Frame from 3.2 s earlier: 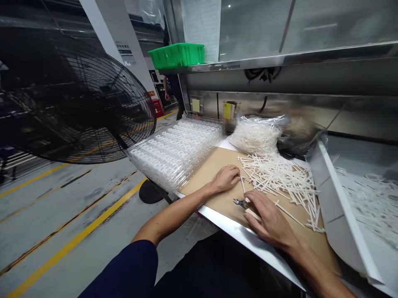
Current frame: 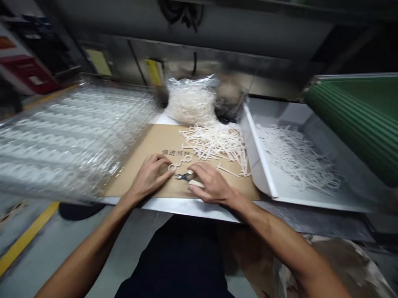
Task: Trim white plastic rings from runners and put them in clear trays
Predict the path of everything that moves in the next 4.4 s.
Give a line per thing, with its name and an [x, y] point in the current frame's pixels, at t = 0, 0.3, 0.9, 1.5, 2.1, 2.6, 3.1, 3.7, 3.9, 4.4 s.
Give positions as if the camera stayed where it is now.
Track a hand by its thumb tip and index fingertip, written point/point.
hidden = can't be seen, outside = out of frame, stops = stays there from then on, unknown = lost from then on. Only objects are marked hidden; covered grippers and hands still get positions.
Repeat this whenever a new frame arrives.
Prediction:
white plastic ring: [187, 159] [186, 153] [200, 156] [202, 157] [203, 158] [204, 160] [205, 160] [217, 167] stops
white plastic runner: [181, 162] [181, 158] [198, 163] [201, 166] [202, 168] [204, 170] [205, 170] [218, 178] stops
right hand: [188, 187]/[186, 173] [192, 177]/[188, 171] [192, 178]/[189, 184] [192, 179]/[190, 185] [191, 178]/[191, 187] [192, 178]/[193, 188] stops

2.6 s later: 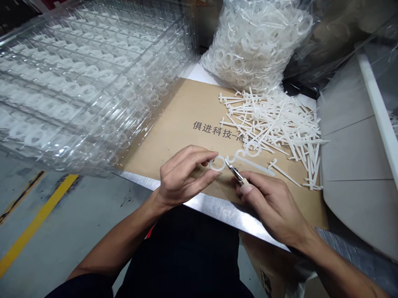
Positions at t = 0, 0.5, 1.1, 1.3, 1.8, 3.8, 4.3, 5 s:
cutting pliers with cream handles: [239, 177] [239, 176] [239, 172] [238, 173] [237, 175] hidden hidden [223, 201]
white plastic ring: [218, 163] [218, 163] [218, 163] [216, 163] [216, 166] outside outside hidden
white plastic ring: [252, 148] [253, 149] [272, 165] stops
white plastic runner: [247, 161] [249, 162] [267, 179] stops

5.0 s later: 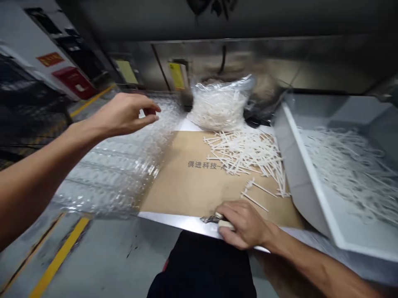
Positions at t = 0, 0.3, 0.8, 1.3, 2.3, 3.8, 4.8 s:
cutting pliers with cream handles: [217, 220] [212, 234] [213, 243] [215, 232] [222, 202] stops
white plastic ring: [250, 185] [250, 185] [230, 188] [211, 192] [203, 192] [205, 195] [207, 196]
white plastic runner: [252, 200] [252, 200] [250, 196] [219, 200] [215, 181] [227, 189] [228, 191]
left hand: [161, 116]/[161, 114] [232, 181]/[234, 175] [247, 185]/[253, 177] [213, 198]/[217, 186] [207, 198]/[202, 188] [208, 200]/[204, 189] [209, 201]/[207, 190]
right hand: [221, 227]/[217, 221] [215, 244]/[213, 228] [221, 243]/[213, 235] [220, 234]/[215, 230] [224, 207]/[225, 217] stops

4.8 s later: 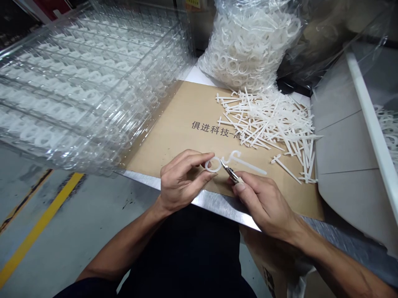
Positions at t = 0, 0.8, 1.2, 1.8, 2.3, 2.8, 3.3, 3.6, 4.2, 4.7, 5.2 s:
cutting pliers with cream handles: [233, 175] [236, 169] [236, 169] [237, 169] [251, 160] [258, 157] [263, 157] [261, 153] [261, 149] [259, 150] [258, 151]
white plastic ring: [213, 164] [209, 159] [210, 161] [210, 162] [231, 184] [237, 184] [237, 178] [225, 173] outside [129, 23] hidden
left hand: [215, 171]/[216, 155] [213, 171]/[209, 151] [215, 170]/[210, 152] [215, 172]/[211, 153] [231, 189]/[239, 177] [237, 192]/[245, 178] [236, 182]/[234, 176] [228, 178]/[219, 179] outside [128, 33]/[133, 29] [129, 15]/[123, 17]
right hand: [236, 181]/[234, 195] [238, 170]/[239, 191] [239, 174]/[239, 193] [240, 174]/[243, 194] [234, 176]/[233, 172] [239, 174]/[239, 170] [241, 171]/[239, 167] [248, 167]/[241, 161] [253, 163]/[242, 158] unknown

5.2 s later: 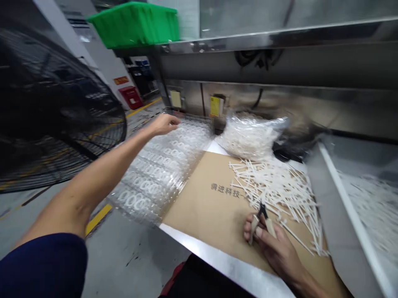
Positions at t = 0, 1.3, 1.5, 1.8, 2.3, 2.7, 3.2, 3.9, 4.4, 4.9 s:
cutting pliers with cream handles: [262, 217] [232, 235] [234, 234] [235, 234] [234, 229] [237, 233] [248, 225] [254, 223] [260, 223] [262, 217]
white plastic runner with two rings: hidden hidden hidden [334, 191] [381, 182] [240, 193] [224, 210] [219, 199] [217, 204] [219, 208]
left hand: [183, 128]/[179, 126] [367, 210]/[363, 204] [342, 186]/[347, 183] [323, 188]/[332, 187] [371, 181]/[370, 175] [241, 198]/[239, 187] [220, 215]/[224, 204] [213, 214]/[218, 200] [211, 212]/[211, 206] [209, 211]/[212, 208]
right hand: [254, 225]/[245, 220] [241, 244]/[238, 226] [244, 243]/[241, 226] [245, 240]/[243, 225] [243, 239]/[243, 226] [245, 241]/[244, 230] [255, 234]/[249, 225] [258, 231]/[250, 221] [259, 229]/[251, 217] [262, 224]/[256, 211]

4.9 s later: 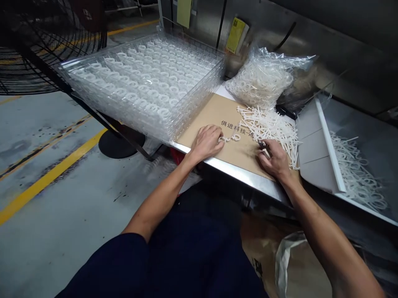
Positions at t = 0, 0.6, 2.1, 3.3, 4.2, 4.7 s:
cutting pliers with cream handles: [264, 147] [260, 153] [257, 143] [248, 149] stops
white plastic runner with two rings: [231, 138] [230, 140] [233, 129] [246, 134] stops
left hand: [222, 141]/[223, 139] [222, 140]/[223, 138] [226, 135]/[225, 129] [234, 141]/[236, 133] [236, 143]/[237, 134] [236, 145]/[238, 135]
right hand: [261, 153]/[259, 143] [257, 159]/[258, 148] [260, 147]/[248, 144] [250, 151]/[244, 157] [250, 150]/[248, 160] [251, 149]/[248, 160]

